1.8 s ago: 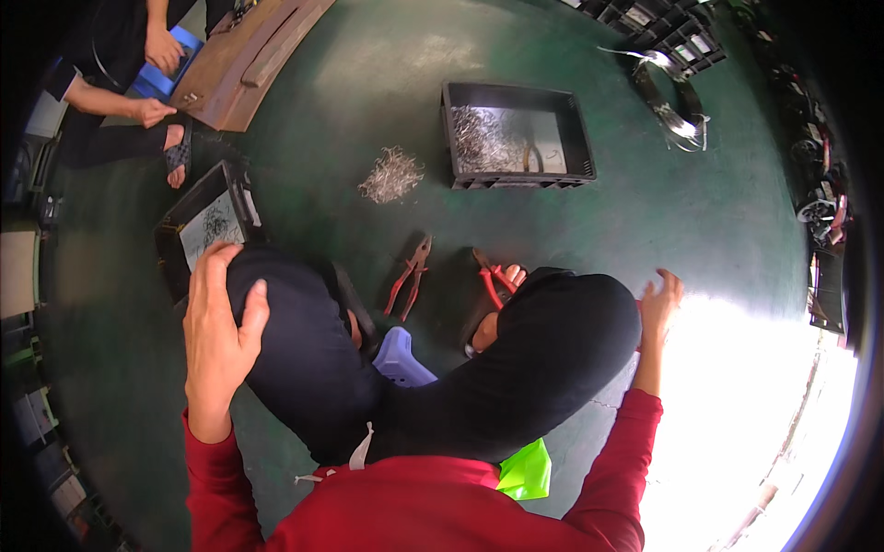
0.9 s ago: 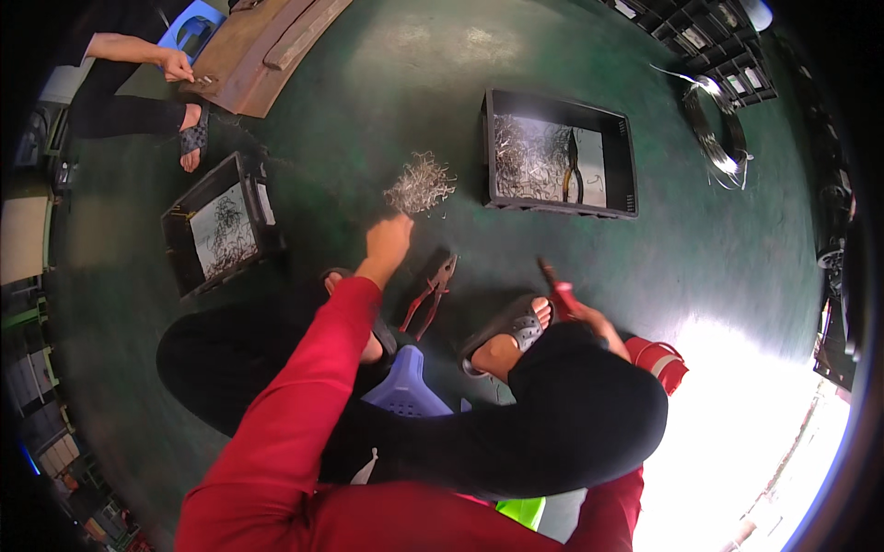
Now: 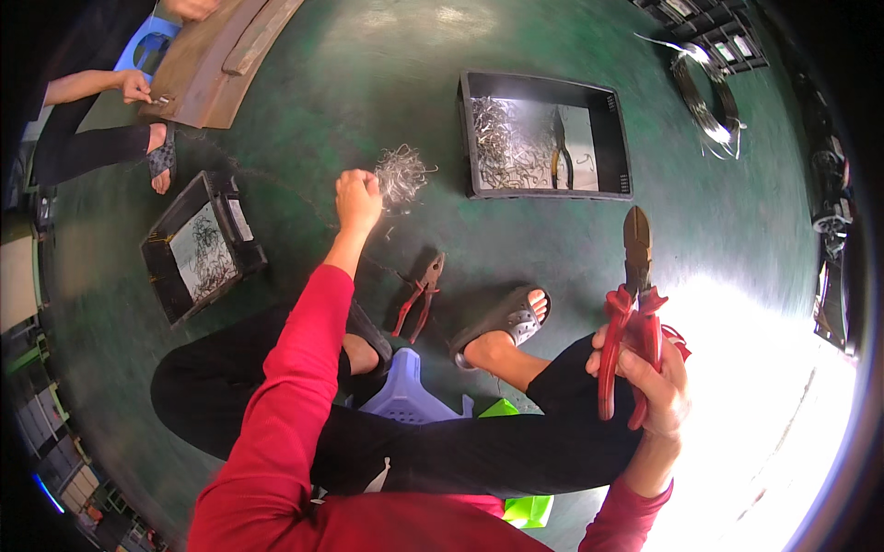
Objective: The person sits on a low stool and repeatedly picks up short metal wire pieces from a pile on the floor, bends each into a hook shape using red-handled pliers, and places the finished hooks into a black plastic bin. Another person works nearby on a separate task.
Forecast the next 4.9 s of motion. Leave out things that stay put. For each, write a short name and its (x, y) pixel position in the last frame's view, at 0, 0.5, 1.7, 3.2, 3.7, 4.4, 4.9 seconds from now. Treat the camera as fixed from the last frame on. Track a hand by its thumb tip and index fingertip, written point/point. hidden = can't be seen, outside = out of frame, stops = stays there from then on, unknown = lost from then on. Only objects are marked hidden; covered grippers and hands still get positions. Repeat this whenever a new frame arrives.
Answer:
red-handled cutting pliers: (635, 302) (629, 310) (622, 296) (608, 281) (605, 296) (610, 305) (602, 337)
tangled bunch of wire pieces: (398, 175) (396, 177) (406, 179) (354, 176) (345, 173) stops
left hand: (376, 181)/(371, 179) (367, 178)/(365, 176) (395, 157)/(392, 151) (321, 167)/(319, 151) (419, 131)/(424, 110) (475, 161)/(443, 146) (447, 86)/(448, 83)
right hand: (624, 353)/(607, 332) (618, 359)/(604, 333) (603, 355)/(597, 331) (594, 356)/(590, 328) (590, 357)/(587, 325) (593, 361)/(590, 326) (599, 375)/(595, 334)

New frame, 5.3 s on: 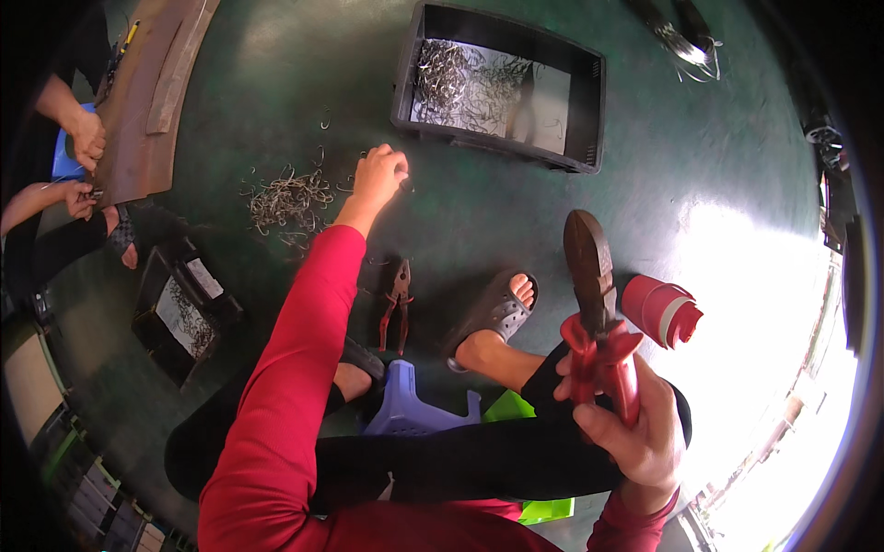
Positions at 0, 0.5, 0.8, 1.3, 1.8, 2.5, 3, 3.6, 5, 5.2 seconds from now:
red-handled cutting pliers: (601, 338) (655, 339) (548, 378) (508, 411) (437, 433) (435, 422) (439, 420) (439, 418) (447, 419) (444, 430)
small metal wire hook: (409, 184) (442, 509) outside outside (332, 460) (325, 426) (328, 418) (335, 409) (331, 416) (329, 426)
left hand: (402, 172)/(399, 166) (434, 242)/(434, 230) (426, 401)/(437, 379) (358, 426)/(381, 403) (321, 436)/(350, 407) (308, 415)/(311, 409) (321, 415)/(324, 402) (319, 420)/(329, 413) (323, 414)/(361, 395) (319, 422)/(358, 399)
right hand: (574, 411)/(578, 362) (583, 391)/(632, 305) (477, 427)/(502, 357) (456, 437)/(462, 386) (427, 468)/(422, 433) (425, 456)/(424, 419) (425, 450)/(430, 410) (432, 446)/(435, 414) (443, 452)/(443, 411) (441, 465)/(442, 422)

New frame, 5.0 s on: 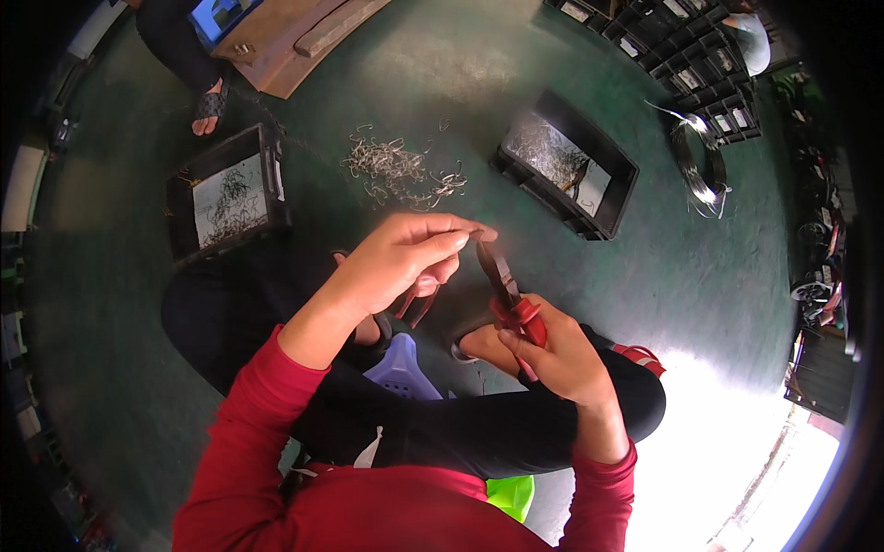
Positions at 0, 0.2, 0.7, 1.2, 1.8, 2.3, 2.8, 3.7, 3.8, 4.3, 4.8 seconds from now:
red-handled cutting pliers: (514, 306) (515, 307) (519, 310) (518, 307) (531, 302) (533, 300) (532, 299) (495, 314) (497, 314) (522, 295) (519, 297)
small metal wire hook: (474, 235) (474, 237) (474, 242) (472, 243) (496, 253) (499, 252) (498, 254) (463, 221) (465, 227) (482, 229) (479, 227)
left hand: (462, 236)/(489, 239) (461, 236)/(488, 240) (462, 244)/(491, 246) (463, 245)/(493, 246) (470, 260)/(496, 258) (469, 264)/(495, 252) (472, 267)/(494, 252) (459, 224)/(469, 211) (461, 228)/(472, 213) (464, 239)/(478, 228) (464, 237)/(480, 222)
right hand: (503, 334)/(507, 307) (505, 338)/(507, 311) (506, 337)/(509, 313) (504, 336)/(510, 315) (512, 317)/(518, 303) (512, 303)/(520, 291) (530, 305)/(524, 279) (484, 348)/(465, 330) (485, 341)/(466, 325) (508, 314)/(515, 293) (505, 320)/(509, 296)

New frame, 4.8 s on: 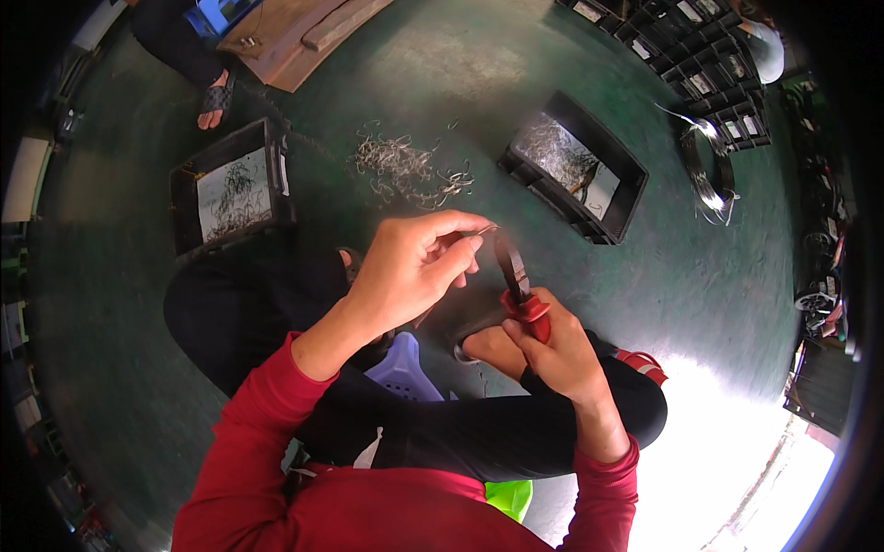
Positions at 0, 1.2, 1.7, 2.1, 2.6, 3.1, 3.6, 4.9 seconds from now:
red-handled cutting pliers: (525, 304) (538, 293) (521, 302) (525, 305) (533, 299) (550, 317) (544, 338) (607, 287)
small metal wire hook: (486, 230) (490, 243) (484, 242) (484, 247) (477, 257) (520, 201) hidden hidden
small metal wire hook: hidden hidden hidden hidden hidden hidden (455, 189) (548, 282)
left hand: (471, 241)/(487, 226) (473, 250)/(495, 243) (471, 249)/(503, 240) (474, 254)/(501, 242) (476, 247)/(498, 238) (525, 196)/(517, 200) (454, 201)/(452, 196) (538, 247)/(540, 252)
right hand: (510, 327)/(514, 302) (549, 306)/(550, 279) (514, 335)/(513, 302) (516, 332)/(521, 306) (528, 325)/(536, 297) (553, 335)/(561, 308) (562, 361)/(567, 340) (569, 289)/(586, 265)

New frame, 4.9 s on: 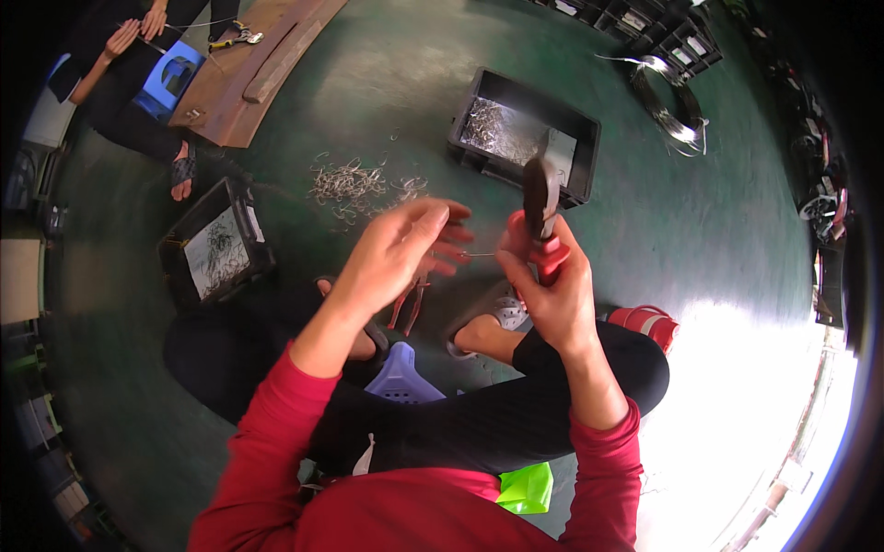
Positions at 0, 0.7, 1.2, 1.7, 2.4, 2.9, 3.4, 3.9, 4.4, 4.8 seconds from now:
red-handled cutting pliers: (543, 241) (476, 289) (473, 291) (477, 293) (495, 290) (496, 284) (488, 271) (439, 307) (478, 278) (480, 277)
small metal wire hook: (477, 254) (423, 227) (421, 233) (424, 236) (443, 250) (452, 247) (429, 227) (389, 228) (419, 231) (412, 229)
left hand: (451, 222)/(464, 227) (397, 244)/(415, 220) (397, 244)/(416, 229) (400, 247)/(420, 236) (411, 271)/(422, 249) (419, 273)/(426, 249) (403, 240)/(418, 236) (382, 224)/(389, 224) (389, 235)/(409, 229) (392, 241)/(413, 224)
right hand: (502, 254)/(514, 226) (468, 315)/(463, 296) (462, 317)/(460, 302) (464, 319)/(466, 299) (473, 295)/(477, 282) (476, 281)/(483, 267) (477, 296)/(475, 270) (428, 342)/(415, 327) (464, 303)/(469, 283) (470, 298)/(475, 278)

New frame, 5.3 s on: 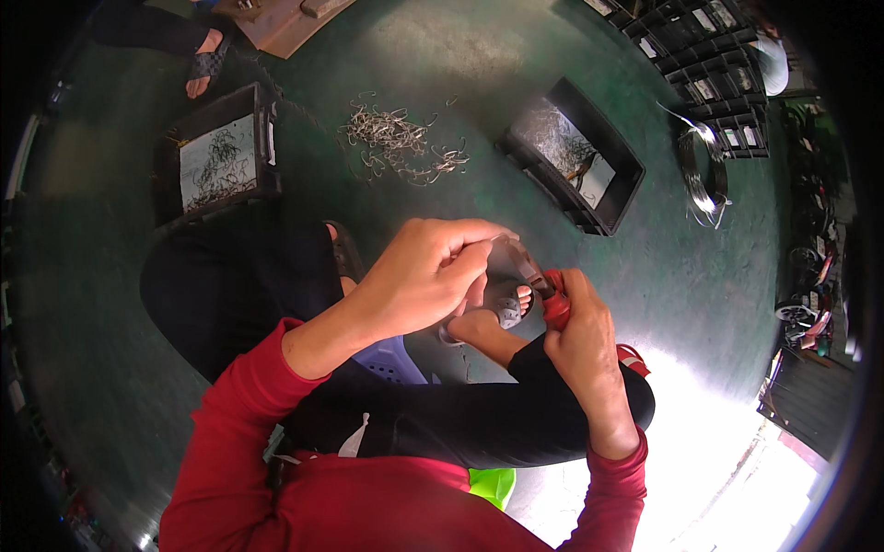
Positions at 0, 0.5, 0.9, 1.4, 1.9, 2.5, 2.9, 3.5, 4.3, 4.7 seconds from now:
red-handled cutting pliers: (550, 294) (548, 283) (539, 295) (541, 298) (538, 292) (547, 284) (548, 321) (544, 339) (584, 281) (546, 294)
small metal wire hook: (501, 236) (495, 232) (494, 233) (499, 246) (501, 240) (516, 230) (553, 178) hidden hidden hidden
small metal wire hook: hidden hidden hidden hidden hidden hidden hidden hidden (538, 172) (517, 218)
left hand: (485, 245)/(511, 243) (483, 239)/(506, 234) (484, 239)/(517, 238) (491, 253)/(523, 251) (489, 251)/(521, 246) (496, 251)/(521, 221) (554, 197)/(552, 187) (428, 155)/(430, 151) (532, 175)/(537, 166) (509, 229)/(528, 221)
right hand: (558, 312)/(553, 285) (562, 298)/(561, 271) (521, 317)/(528, 298) (519, 312)/(528, 297) (522, 301)/(528, 286) (537, 306)/(540, 279) (560, 335)/(569, 322) (561, 349)/(565, 334) (572, 292)/(579, 280) (531, 317)/(529, 294)

